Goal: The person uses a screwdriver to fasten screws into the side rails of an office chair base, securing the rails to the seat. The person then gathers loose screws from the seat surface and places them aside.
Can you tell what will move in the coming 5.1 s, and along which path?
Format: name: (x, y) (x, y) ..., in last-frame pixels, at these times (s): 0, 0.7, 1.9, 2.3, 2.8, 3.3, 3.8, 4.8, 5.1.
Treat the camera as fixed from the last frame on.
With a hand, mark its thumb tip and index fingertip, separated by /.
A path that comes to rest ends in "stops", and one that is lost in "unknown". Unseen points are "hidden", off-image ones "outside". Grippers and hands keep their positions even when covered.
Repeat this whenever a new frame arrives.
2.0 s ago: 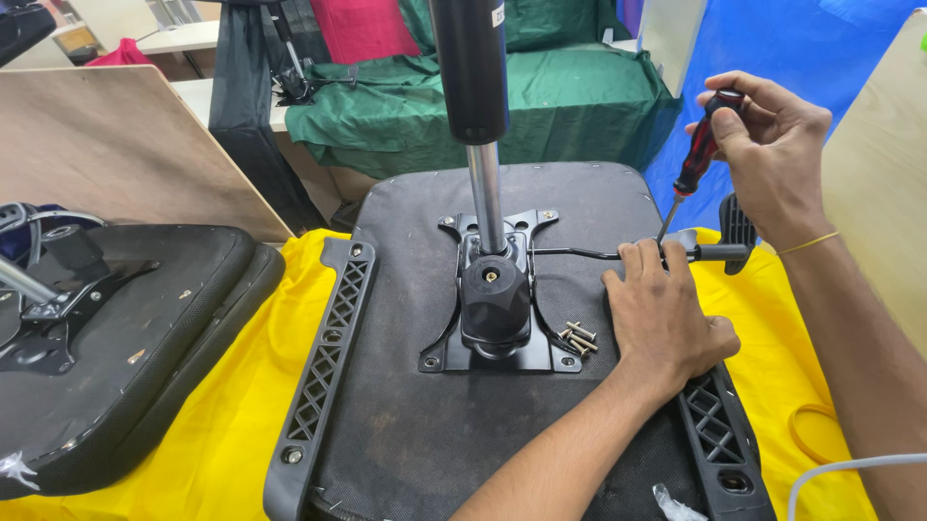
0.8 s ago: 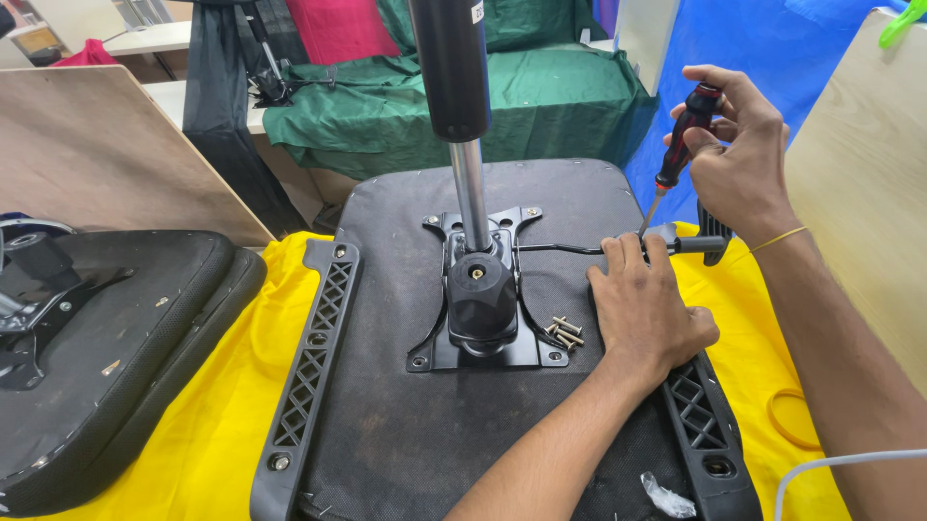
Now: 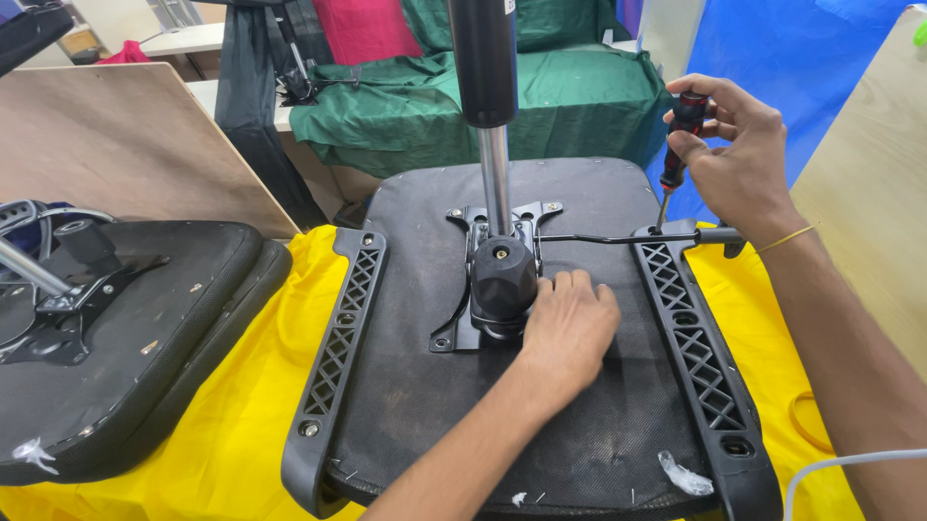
red and black screwdriver: (674, 164) (671, 168) (653, 172) (648, 173) (651, 172) (646, 165) (640, 173) (653, 172) (653, 168)
left hand: (587, 344)/(594, 298) (586, 335)/(601, 307) (609, 335)/(636, 312) (608, 344)/(640, 311) (611, 334)/(638, 303) (621, 326)/(629, 310) (616, 327)/(636, 308) (584, 283)/(600, 296) (585, 298)/(610, 291)
right hand: (674, 138)/(671, 91) (670, 144)/(666, 97) (647, 148)/(639, 104) (640, 148)/(634, 103) (643, 147)/(636, 113) (639, 148)/(631, 114) (631, 152)/(623, 110) (647, 144)/(641, 102) (645, 140)/(643, 101)

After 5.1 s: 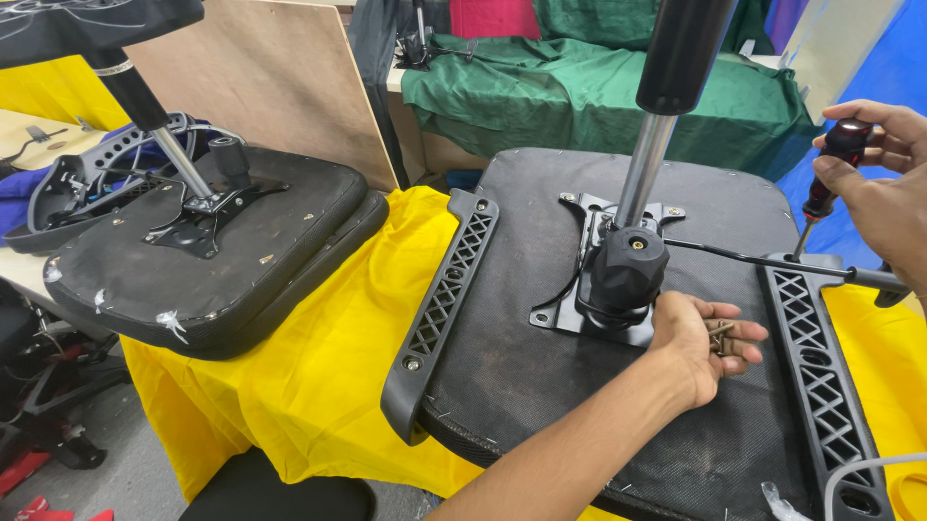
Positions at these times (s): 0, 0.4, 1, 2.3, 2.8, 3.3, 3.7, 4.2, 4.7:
red and black screwdriver: (823, 192) (832, 188) (839, 184) (883, 240) (648, 375) (639, 360) (681, 418) outside outside
bunch of metal screws: (718, 337) (708, 356) (696, 337) (556, 433) (564, 420) (520, 453) (482, 480) hidden hidden
left hand: (698, 312)/(729, 311) (690, 316)/(722, 324) (699, 301)/(720, 308) (574, 394)/(571, 420) (596, 376)/(627, 384) (591, 403)/(604, 424) (530, 466)/(523, 490) (527, 469)/(545, 484) (515, 418)/(516, 417)
right hand: (822, 162)/(834, 119) (818, 172)/(853, 108) (847, 170)/(867, 107) (912, 201)/(915, 180) (627, 317)/(633, 240) (633, 299)/(648, 252) (701, 331)/(695, 289) (841, 436)/(854, 382) (762, 421)/(746, 368)

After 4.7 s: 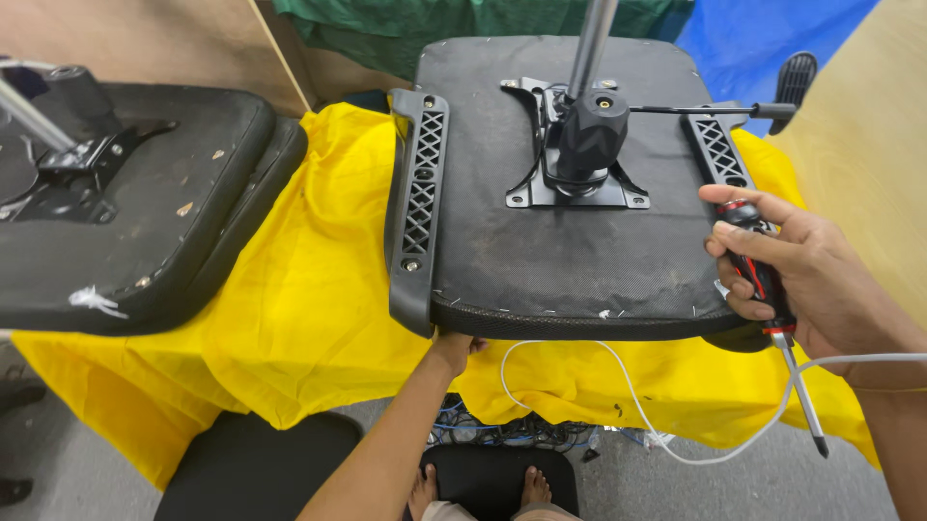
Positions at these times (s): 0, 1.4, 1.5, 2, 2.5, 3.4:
red and black screwdriver: (775, 313) (673, 304) (657, 311) (385, 356) (298, 320) (327, 335)
left hand: (483, 314)/(482, 314) (487, 359)/(476, 328) (470, 364)/(461, 327) (264, 352)/(338, 345) (254, 266)/(266, 300) (292, 201)/(294, 199)
right hand: (725, 233)/(703, 198) (652, 334)/(615, 281) (639, 350)/(596, 300) (333, 396)/(308, 348) (340, 393)/(347, 374) (591, 372)/(578, 359)

